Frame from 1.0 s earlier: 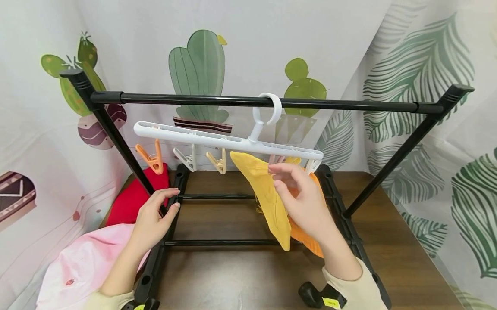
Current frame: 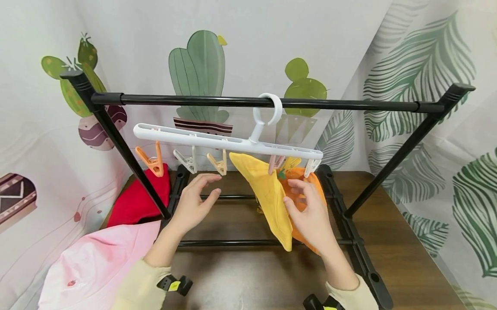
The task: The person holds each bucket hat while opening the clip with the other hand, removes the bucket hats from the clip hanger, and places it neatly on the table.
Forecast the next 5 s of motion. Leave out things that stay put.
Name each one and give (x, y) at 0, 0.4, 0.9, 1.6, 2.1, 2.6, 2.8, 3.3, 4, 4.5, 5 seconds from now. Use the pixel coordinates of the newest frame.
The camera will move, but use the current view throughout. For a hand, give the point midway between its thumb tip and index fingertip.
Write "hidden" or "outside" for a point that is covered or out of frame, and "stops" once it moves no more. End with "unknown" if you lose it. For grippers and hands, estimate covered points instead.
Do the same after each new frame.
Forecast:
yellow bucket hat: (266, 196) (266, 196) (270, 197) (269, 200) (268, 202) (267, 202) (267, 203) (267, 203) (270, 207) (273, 213) (284, 215)
left hand: (222, 184) (242, 171) (260, 166) (274, 158) (277, 163) (281, 163) (280, 163) stops
right hand: (288, 191) (284, 196) (283, 200) (283, 207) (282, 209) (281, 210) (280, 211) (281, 211) (288, 206) (294, 207) (307, 209)

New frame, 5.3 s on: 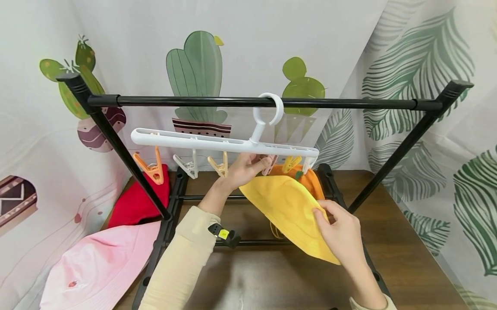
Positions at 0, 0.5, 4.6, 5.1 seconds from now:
yellow bucket hat: (290, 214) (306, 211) hidden hidden
left hand: (275, 162) (276, 162) (253, 178) (252, 179)
right hand: (316, 209) (336, 206) unknown

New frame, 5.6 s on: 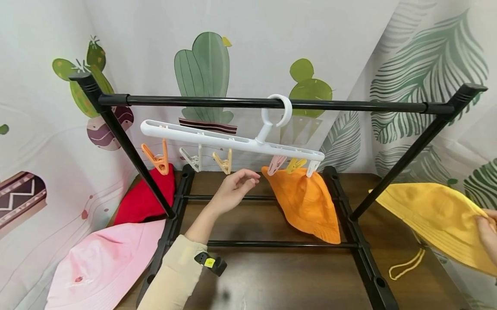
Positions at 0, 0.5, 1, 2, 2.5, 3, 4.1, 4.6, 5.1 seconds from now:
yellow bucket hat: (436, 220) (411, 205) (394, 207) (376, 195) (374, 197) (377, 199) (385, 205) stops
left hand: (259, 180) (267, 182) (273, 183) (295, 189) (306, 188) (308, 181) (309, 167) (313, 162) (317, 160)
right hand: (483, 213) (449, 207) (425, 206) (392, 215) (384, 219) (382, 220) (394, 222) (393, 222) (375, 222)

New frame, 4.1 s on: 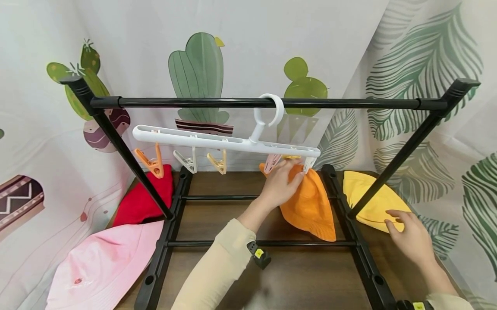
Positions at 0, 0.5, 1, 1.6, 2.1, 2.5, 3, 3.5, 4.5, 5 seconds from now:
orange bucket hat: (307, 204) (307, 204) (307, 204) (307, 204) (307, 204) (301, 205) (308, 211) (318, 214) (329, 220) (336, 223)
left hand: (305, 166) (309, 161) (313, 158) (313, 163) (313, 163) (313, 164) (314, 171) (317, 173) stops
right hand: (391, 219) (391, 219) (371, 219) (350, 215) (333, 209) (327, 214) (337, 219) (347, 221) (361, 228) (370, 229)

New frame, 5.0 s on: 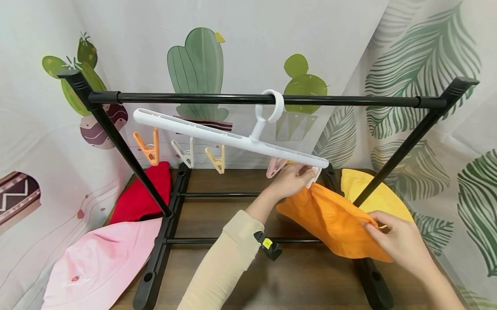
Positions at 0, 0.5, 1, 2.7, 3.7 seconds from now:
orange bucket hat: (336, 220) (353, 224) (370, 228) (424, 237) (418, 246)
white clip hanger: (238, 141) (239, 141) (243, 140) (279, 141) (279, 141)
left hand: (318, 171) (317, 171) (322, 172) (331, 170) (311, 189)
right hand: (368, 226) (386, 227) (408, 226) (469, 233) (463, 253)

